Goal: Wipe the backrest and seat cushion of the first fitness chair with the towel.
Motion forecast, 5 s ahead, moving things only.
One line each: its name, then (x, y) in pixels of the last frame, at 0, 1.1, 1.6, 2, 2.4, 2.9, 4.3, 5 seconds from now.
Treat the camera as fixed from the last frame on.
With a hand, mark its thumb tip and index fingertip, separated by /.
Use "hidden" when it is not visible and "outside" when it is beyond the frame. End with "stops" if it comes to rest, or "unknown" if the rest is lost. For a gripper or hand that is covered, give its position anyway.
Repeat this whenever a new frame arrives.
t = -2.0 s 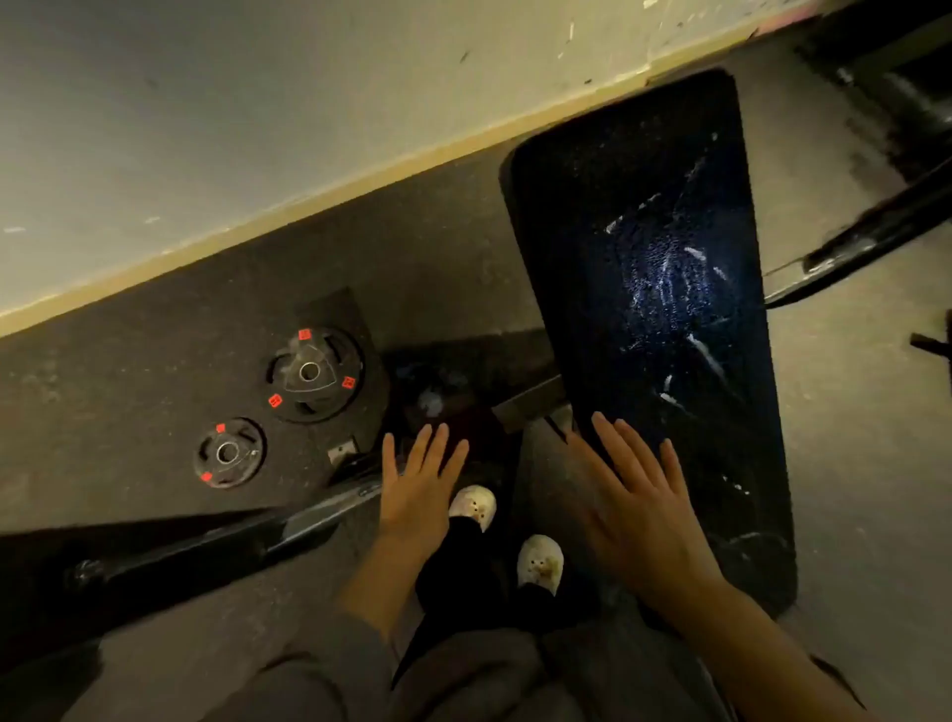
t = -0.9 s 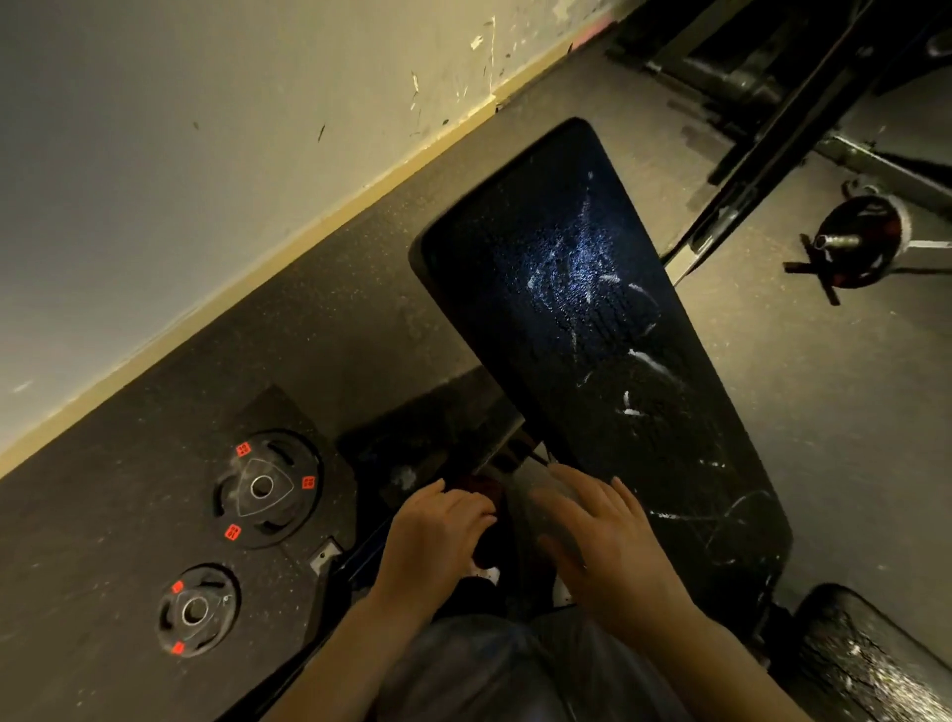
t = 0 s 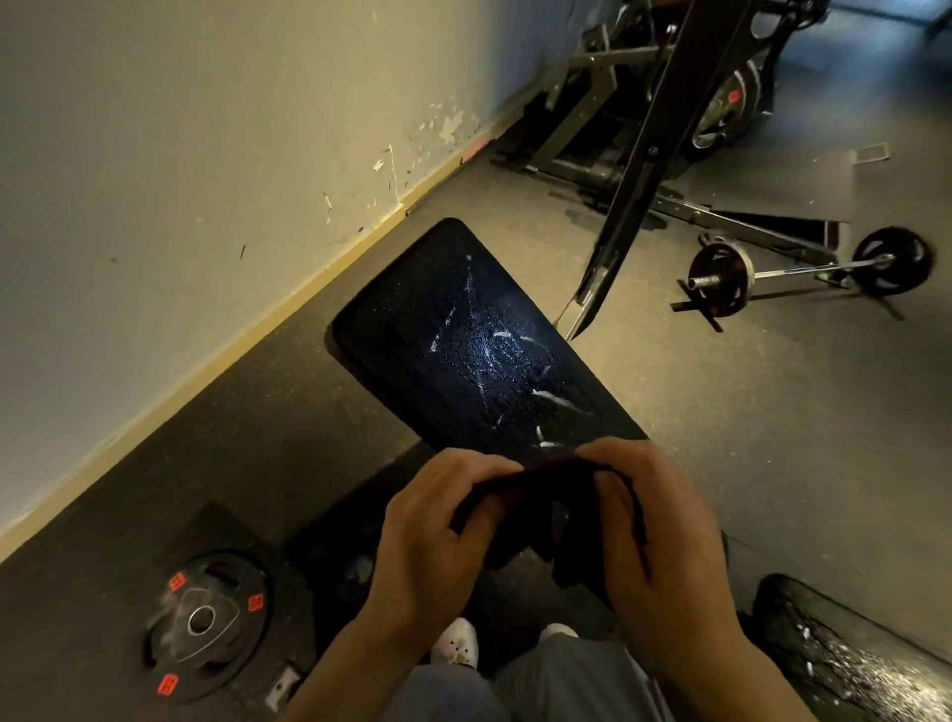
dark maroon towel: (547, 514) (502, 514) (479, 519) (481, 499) (427, 457) (407, 382) (411, 369) (417, 345)
left hand: (505, 485)/(520, 462) (459, 446)/(474, 437) (462, 452)/(473, 446) (424, 453)/(445, 440) (318, 373)/(340, 359) (377, 330)/(384, 306) (401, 343)/(403, 312) (447, 289)/(458, 250)
right hand: (600, 471)/(576, 448) (558, 484)/(536, 457) (498, 503)/(483, 491) (518, 446)/(508, 431) (445, 409)/(438, 400) (443, 403)/(436, 385) (469, 427)/(468, 388) (474, 370)/(483, 338)

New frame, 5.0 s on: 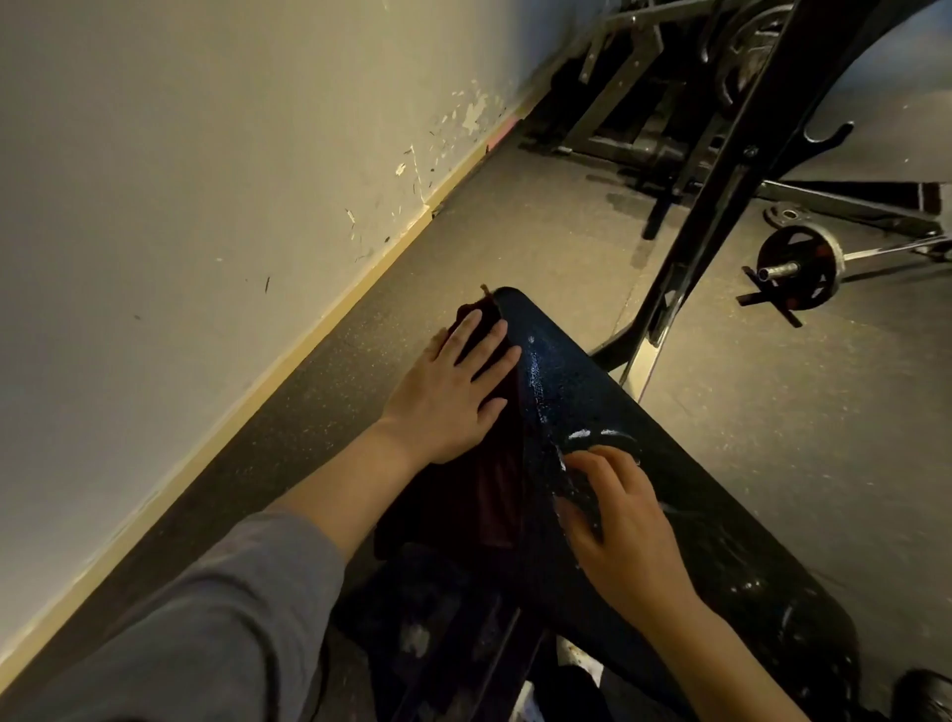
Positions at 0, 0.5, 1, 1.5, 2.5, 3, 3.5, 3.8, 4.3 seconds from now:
dark maroon towel: (469, 439) (495, 391) (511, 392) (451, 414) (466, 406) (440, 431) (471, 401) (466, 413) (428, 453)
left hand: (508, 395)/(519, 338) (537, 346)/(546, 305) (545, 325)/(544, 280) (474, 397)/(469, 341) (485, 377)/(454, 336) (420, 438)/(398, 421) (472, 341)/(446, 305) (465, 383)/(429, 346) (416, 470)/(388, 424)
right hand: (553, 509)/(561, 462) (565, 364)/(557, 352) (569, 362)/(563, 347) (515, 360)/(509, 332) (492, 321)/(486, 299) (403, 382)/(416, 383) (477, 301)/(480, 297) (449, 346)/(455, 330) (415, 423)/(413, 386)

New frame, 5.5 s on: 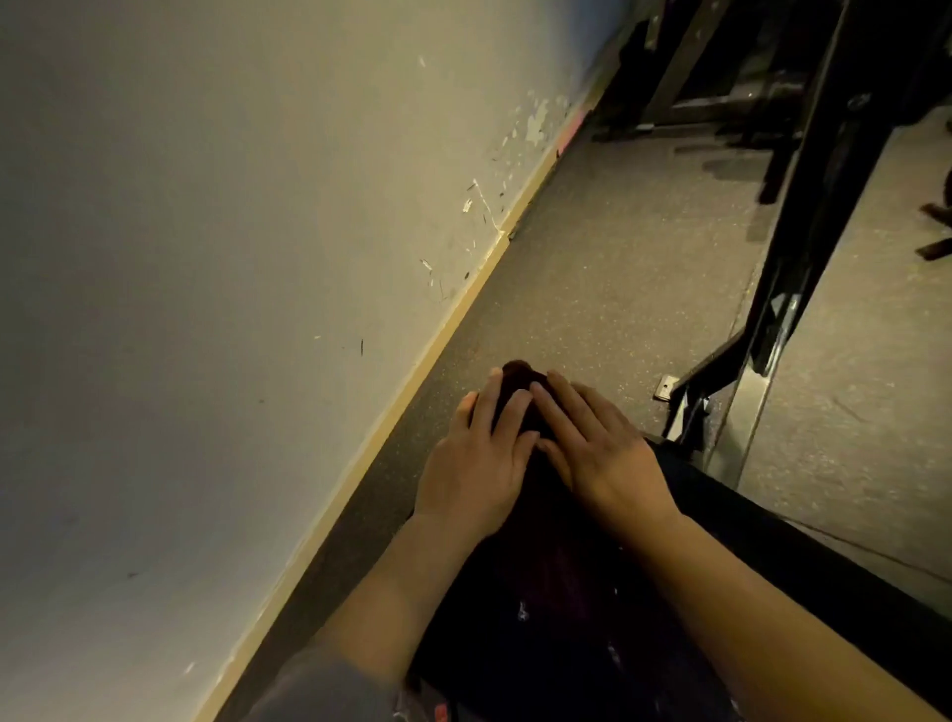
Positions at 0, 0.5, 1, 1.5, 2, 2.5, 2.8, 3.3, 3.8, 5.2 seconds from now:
dark maroon towel: (535, 499) (557, 472) (586, 484) (585, 485) (600, 488) (633, 510) (652, 515) (668, 497) (693, 518) (908, 656)
left hand: (537, 430)/(526, 382) (570, 401)/(560, 365) (561, 420)/(555, 379) (575, 436)/(569, 393) (642, 466)/(625, 434) (686, 502)/(663, 462) (683, 510)/(666, 468) (695, 502)/(674, 467) (724, 516)/(705, 480) outside
right hand: (540, 438)/(541, 389) (600, 430)/(596, 407) (654, 457)/(642, 418) (614, 458)/(610, 415) (677, 484)/(678, 450) (723, 522)/(723, 483) (729, 529)/(729, 489) (723, 538)/(717, 494) (763, 549)/(756, 522) outside

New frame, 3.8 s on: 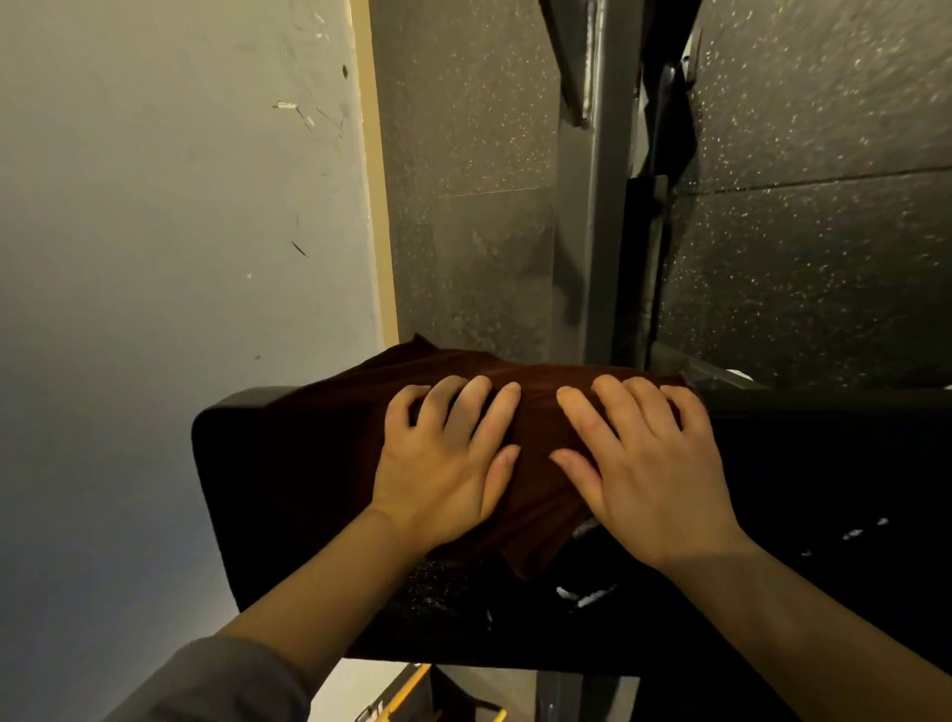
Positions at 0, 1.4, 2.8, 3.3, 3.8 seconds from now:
dark maroon towel: (469, 454) (832, 431) (665, 464) (379, 514) (250, 581)
left hand: (506, 432)/(497, 378) outside/(930, 391) (658, 476)/(639, 378) (352, 535)/(317, 478) (237, 623)/(244, 569)
right hand: (565, 445)/(580, 390) outside (689, 479)/(673, 396) (425, 546)/(357, 499) (258, 604)/(211, 569)

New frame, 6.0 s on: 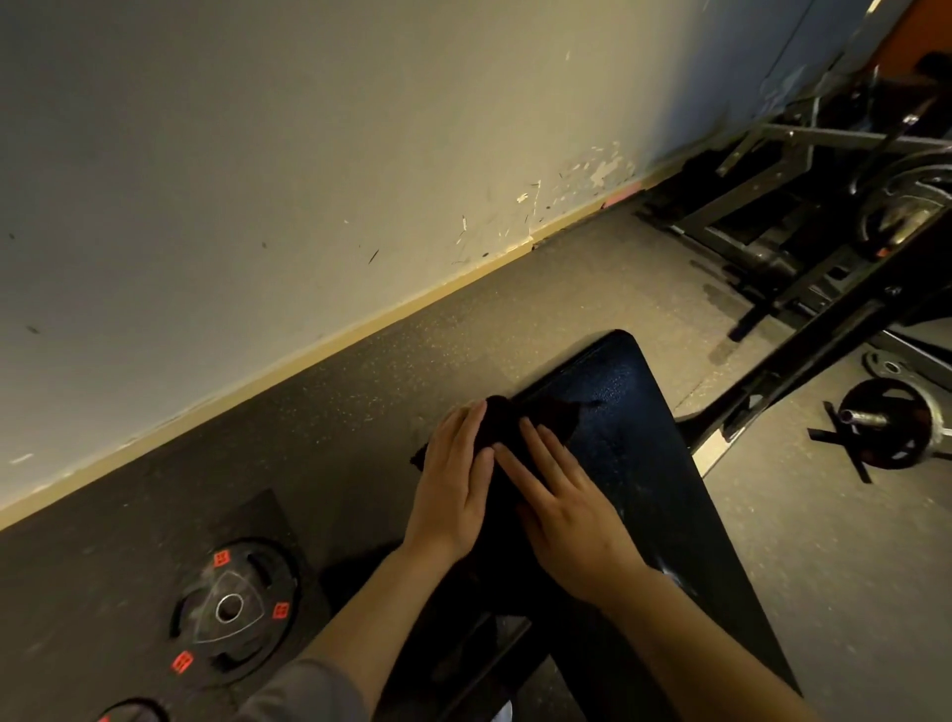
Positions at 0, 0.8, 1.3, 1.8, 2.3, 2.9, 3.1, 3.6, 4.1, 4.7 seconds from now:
dark maroon towel: (498, 469) (509, 467) (517, 490) (525, 486) (535, 490) (534, 488) (533, 487) (519, 501) (488, 541) (489, 541)
left hand: (491, 445)/(485, 401) (509, 444)/(506, 396) (488, 544)/(535, 473) (493, 529)/(544, 463) (512, 549)/(539, 462) (509, 541)/(540, 463) (509, 545)/(541, 462) (514, 541)/(537, 447) (509, 540)/(515, 461) (492, 497)/(519, 455)
right hand: (513, 502)/(498, 441) (517, 526)/(524, 455) (504, 582)/(531, 500) (502, 573)/(529, 503) (497, 566)/(531, 506) (497, 565)/(529, 513) (495, 563)/(528, 512) (504, 562)/(533, 510) (503, 569)/(521, 510) (494, 553)/(509, 512)

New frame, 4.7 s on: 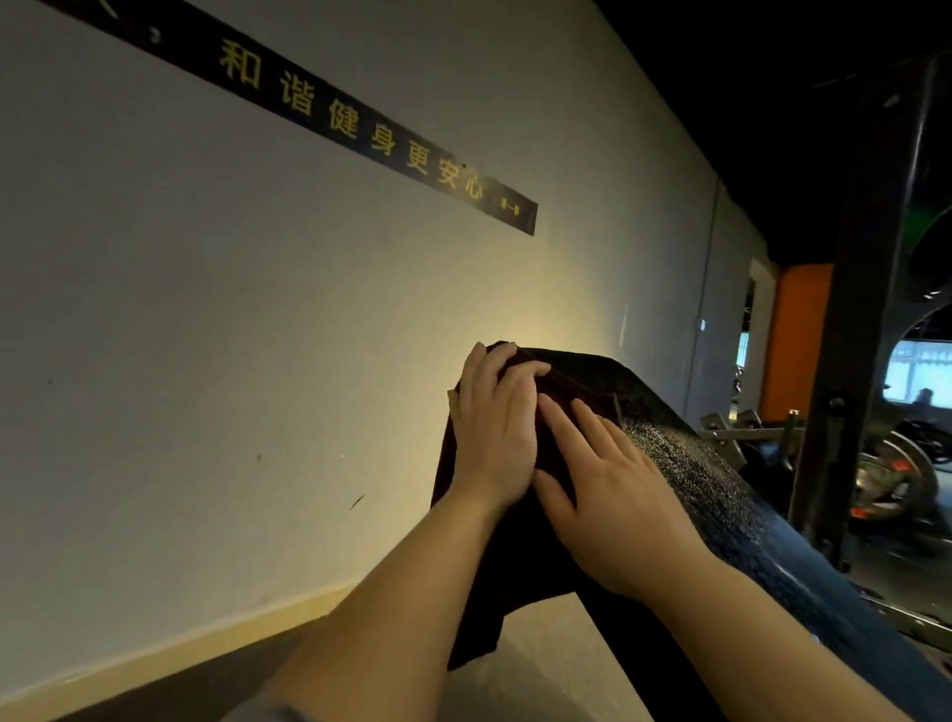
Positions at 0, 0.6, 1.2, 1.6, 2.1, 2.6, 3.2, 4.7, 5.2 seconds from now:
dark maroon towel: (521, 491) (531, 532) (557, 555) outside (665, 668) outside outside outside hidden
left hand: (522, 382)/(544, 365) (581, 476)/(586, 432) (590, 475)/(589, 451) (797, 713)/(759, 646) (711, 583)/(700, 554) outside outside outside unknown
right hand: (531, 461)/(542, 382) (611, 594)/(611, 504) (607, 598)/(624, 506) outside outside/(774, 662) outside outside outside unknown

